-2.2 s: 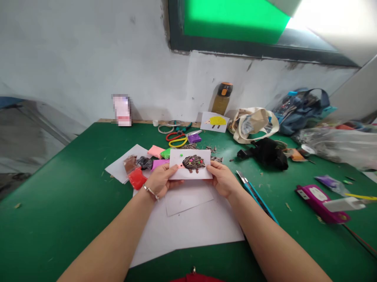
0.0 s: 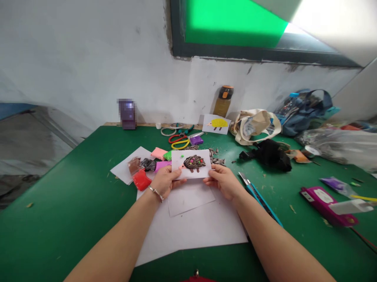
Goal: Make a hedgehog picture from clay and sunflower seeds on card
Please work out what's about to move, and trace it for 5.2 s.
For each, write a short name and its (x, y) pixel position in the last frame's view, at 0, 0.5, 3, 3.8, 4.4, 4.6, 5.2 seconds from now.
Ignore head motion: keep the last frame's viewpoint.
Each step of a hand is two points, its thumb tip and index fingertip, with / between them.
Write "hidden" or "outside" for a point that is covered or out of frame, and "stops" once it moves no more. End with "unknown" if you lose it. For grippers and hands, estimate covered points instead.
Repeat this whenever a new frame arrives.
card with seed and clay hedgehog: (191, 164) (177, 152) (142, 144) stops
small white card: (191, 196) (191, 196) (188, 192) (190, 194) (193, 199) (191, 204) (195, 210)
left hand: (185, 171)/(184, 168) (168, 162)/(169, 158) unknown
right hand: (207, 172)/(206, 169) (208, 168)/(205, 170) (200, 180)/(194, 172) (203, 177)/(200, 181) (206, 177)/(203, 183) (203, 182)/(201, 187) (203, 183)/(200, 187)

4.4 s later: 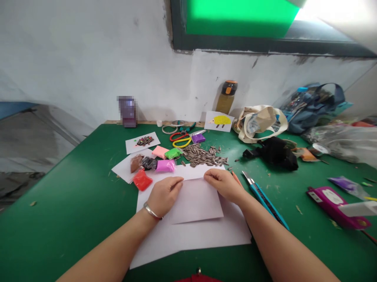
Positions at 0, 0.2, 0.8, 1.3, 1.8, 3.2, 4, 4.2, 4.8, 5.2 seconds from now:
small white card: (194, 201) (192, 205) (196, 211) (198, 216) (198, 207) (195, 198) stops
orange marker pen: (236, 178) (236, 178) (236, 178) (236, 178) (236, 178) (236, 178) (236, 178) (236, 178) (238, 192) (208, 186)
left hand: (181, 184)/(185, 181) (182, 185)/(185, 182) (186, 186)/(184, 181) (187, 189)/(186, 179) (187, 189)/(187, 180) (189, 193)/(191, 183) (189, 192)/(191, 182) (192, 197)/(193, 184) (193, 199)/(194, 186) (194, 200)/(194, 185)
right hand: (208, 177)/(205, 183) (205, 182)/(203, 186) (205, 182)/(202, 186) (208, 188)/(203, 192) (209, 180)/(209, 187) (213, 175)/(214, 180) (228, 166)/(223, 167) (240, 171)/(238, 175) (237, 180)/(226, 167) (215, 181)/(206, 175)

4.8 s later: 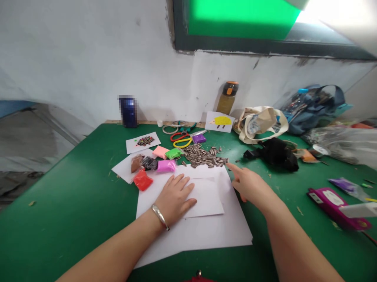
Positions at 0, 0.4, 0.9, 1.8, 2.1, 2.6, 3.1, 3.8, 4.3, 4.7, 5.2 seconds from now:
orange marker pen: (240, 193) (211, 187) (200, 185) (217, 179) (218, 179) (216, 182) (214, 189) (203, 195) stops
left hand: (194, 200)/(195, 186) (195, 200)/(195, 186) (198, 203)/(196, 185) (198, 205)/(197, 188) (199, 208)/(198, 190) (200, 209)/(198, 191) (188, 207)/(189, 185) (187, 211)/(189, 184) stops
right hand: (239, 180)/(227, 167) (216, 181)/(208, 175) (203, 187)/(197, 184) (205, 174)/(202, 169) (208, 173)/(204, 167) (210, 176)/(207, 176) (208, 186)/(207, 190) (196, 197)/(194, 199) (196, 198)/(193, 200) stops

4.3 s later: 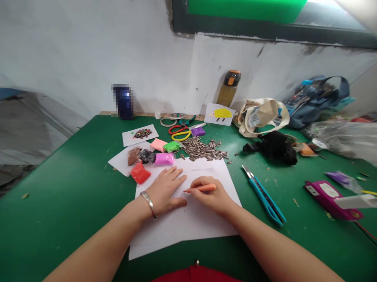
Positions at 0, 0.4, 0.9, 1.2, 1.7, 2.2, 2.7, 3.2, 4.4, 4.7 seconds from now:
orange marker pen: (201, 189) (200, 188) (200, 188) (200, 188) (203, 185) (206, 182) (213, 177) (219, 173) (204, 187) (203, 187)
right hand: (193, 191)/(191, 193) (191, 191)/(189, 192) (191, 191)/(189, 193) (192, 190)/(190, 194) (198, 187)/(195, 191) (201, 182)/(199, 185) (207, 177)/(207, 181) (213, 175)/(212, 179) (197, 190)/(195, 193) (197, 191)/(194, 192)

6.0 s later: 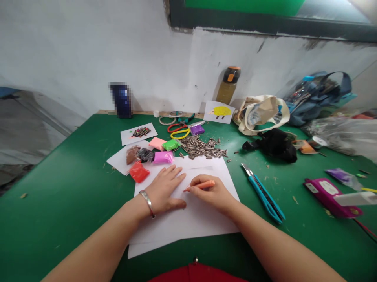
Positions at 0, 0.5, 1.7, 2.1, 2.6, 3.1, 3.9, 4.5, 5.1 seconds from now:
small white card: (194, 185) (194, 185) (194, 185) (194, 185) (194, 185) (194, 185) (194, 185) (195, 181) (196, 177)
orange marker pen: (200, 186) (200, 186) (200, 187) (201, 187) (205, 186) (214, 181) (222, 172) (216, 173) (213, 178)
right hand: (192, 189)/(190, 190) (191, 190)/(189, 191) (193, 191)/(190, 193) (195, 190)/(192, 192) (200, 188)/(197, 191) (210, 185)/(208, 189) (218, 174)/(217, 180) (209, 173)/(205, 171) (207, 180)/(206, 182)

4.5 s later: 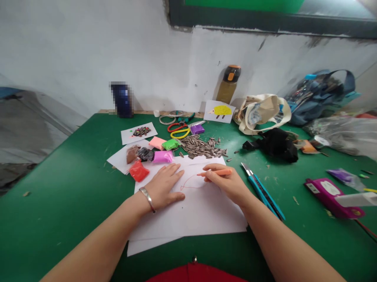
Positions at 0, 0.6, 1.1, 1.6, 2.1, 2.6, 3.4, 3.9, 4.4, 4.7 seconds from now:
orange marker pen: (215, 173) (212, 178) (210, 179) (214, 176) (218, 176) (217, 175) (211, 180) (200, 179) (196, 180) (201, 178)
right hand: (208, 172)/(204, 170) (206, 179)/(204, 181) (205, 181)/(203, 183) (209, 178)/(207, 181) (212, 178)/(211, 181) (210, 177)/(209, 180) (205, 182)/(204, 185) (194, 180)/(192, 181) (191, 182)/(186, 183) (196, 180)/(192, 182)

